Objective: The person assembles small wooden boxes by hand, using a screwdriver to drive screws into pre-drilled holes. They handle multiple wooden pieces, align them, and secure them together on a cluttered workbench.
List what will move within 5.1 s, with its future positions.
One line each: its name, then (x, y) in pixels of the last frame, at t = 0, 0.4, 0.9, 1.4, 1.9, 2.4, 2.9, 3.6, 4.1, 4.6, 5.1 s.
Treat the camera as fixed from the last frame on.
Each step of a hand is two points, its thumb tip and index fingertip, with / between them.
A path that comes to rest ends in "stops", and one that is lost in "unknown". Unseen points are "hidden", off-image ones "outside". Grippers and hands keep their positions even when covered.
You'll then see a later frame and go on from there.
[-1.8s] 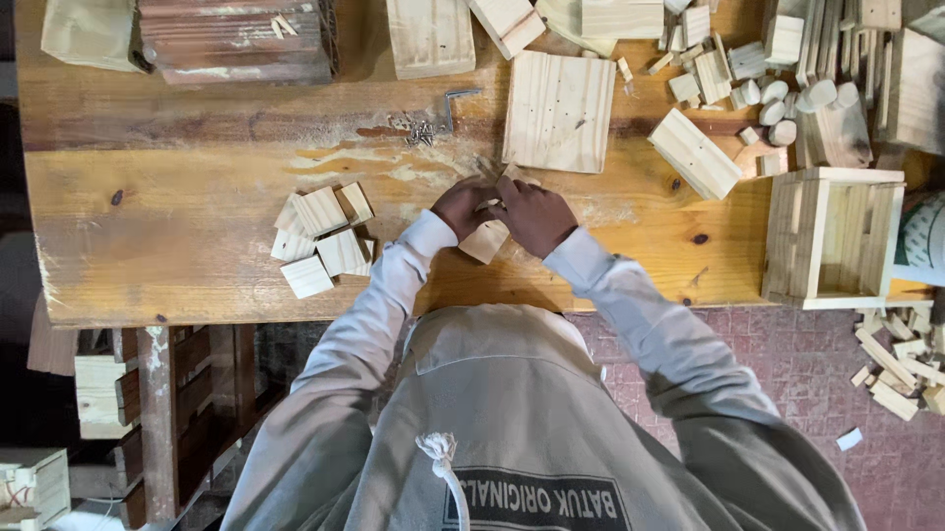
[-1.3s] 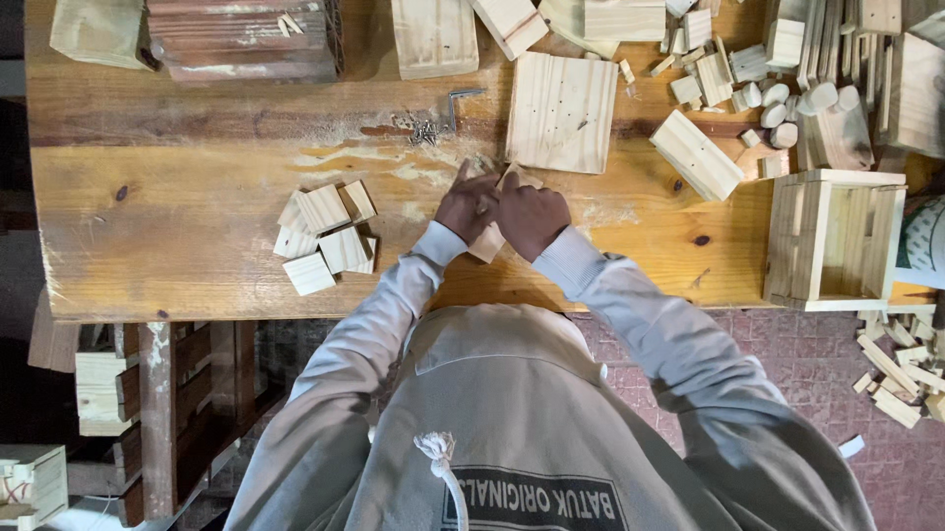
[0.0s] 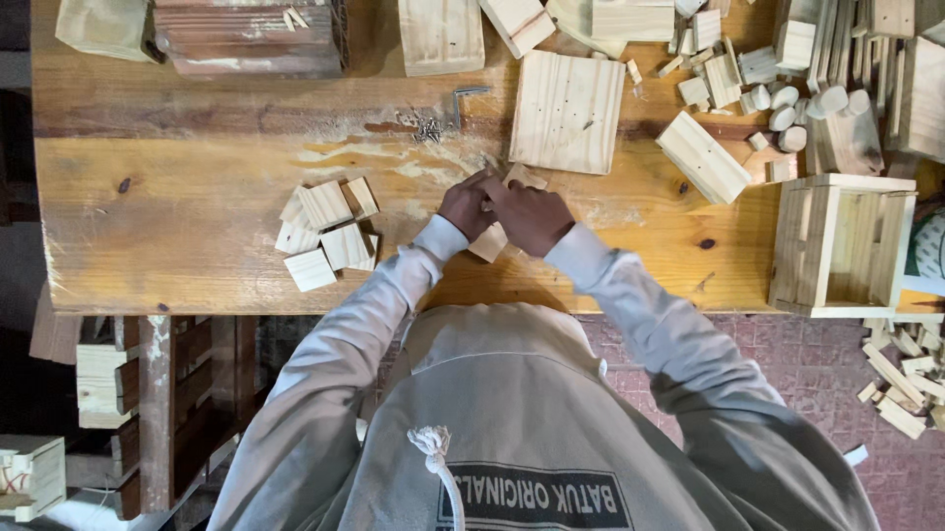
black and yellow screwdriver: hidden hidden hidden hidden (513, 172) hidden hidden hidden hidden hidden (486, 209)
left hand: (497, 207)/(499, 198) (504, 210)/(504, 205) (497, 210)/(490, 204) (502, 202)/(497, 197) (509, 204)/(507, 185) (488, 210)/(490, 197) (494, 209)/(489, 204) (497, 210)/(486, 211) (504, 198)/(487, 206) (498, 202)/(493, 200) (499, 208)/(483, 213)
right hand: (495, 204)/(500, 194) (509, 210)/(492, 201) (508, 215)/(490, 197) (500, 201)/(519, 188) (517, 204)/(513, 187) (504, 218)/(484, 202) (497, 211)/(504, 192) (493, 205)/(502, 176) (497, 201)/(499, 187) (505, 206)/(486, 191) (488, 215)/(487, 191)

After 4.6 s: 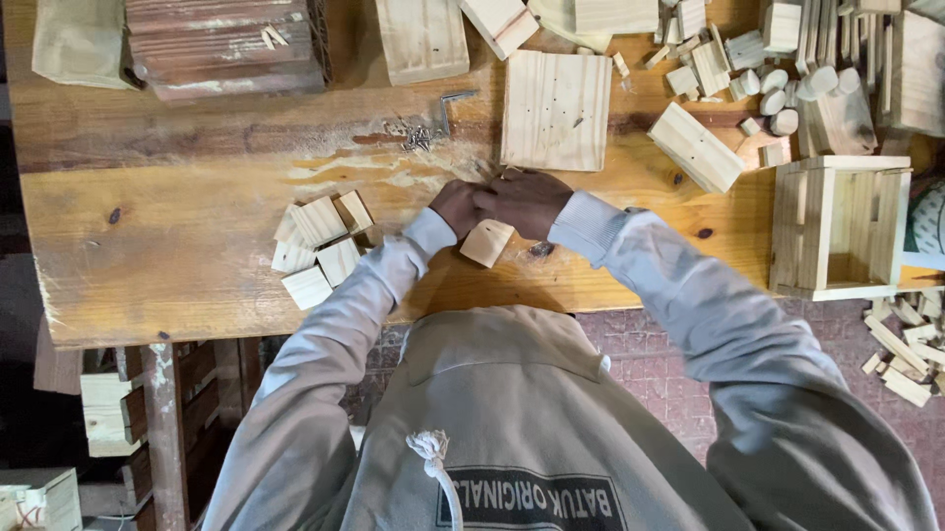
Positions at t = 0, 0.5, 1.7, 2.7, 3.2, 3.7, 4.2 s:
right hand: (502, 213)/(481, 199) (486, 225)/(483, 200) (517, 220)/(487, 205) (510, 220)/(482, 198) (496, 209)/(512, 201) (501, 213)/(489, 194) (481, 205)/(503, 195)

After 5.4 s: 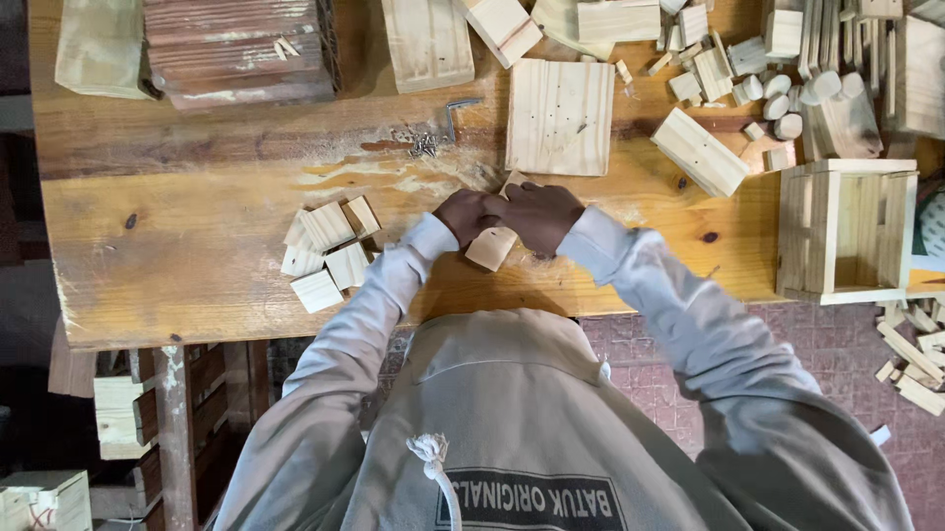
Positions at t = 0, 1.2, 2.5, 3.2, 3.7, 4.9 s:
small screw: (580, 128) (580, 128) (580, 128) (591, 128) (503, 174) hidden
left hand: (505, 220)/(497, 219) (504, 221)/(504, 207) (500, 217)/(495, 212) (500, 213)/(492, 211) (490, 178)/(491, 178) (485, 209)/(481, 198)
right hand: (523, 230)/(507, 218) (502, 220)/(499, 194) (540, 203)/(552, 202) (589, 136)/(586, 121) (497, 176)/(502, 176) (497, 193)/(499, 187)

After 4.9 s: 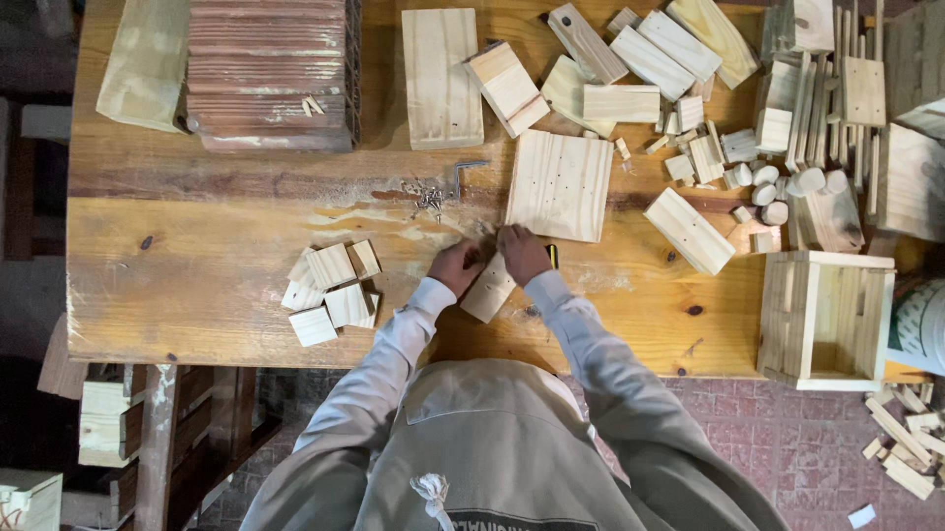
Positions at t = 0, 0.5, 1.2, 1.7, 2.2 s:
small drilled wooden plank: (496, 280) (496, 280) (496, 280) (514, 261) (527, 245)
left hand: (485, 262)/(483, 252) (457, 211)/(443, 184) (455, 205)/(449, 185) (507, 283)/(500, 245) (550, 266)/(505, 229)
right hand: (499, 247)/(501, 241) (480, 174)/(481, 170) (484, 168)/(491, 158) (535, 260)/(529, 263) (556, 283)/(554, 251)

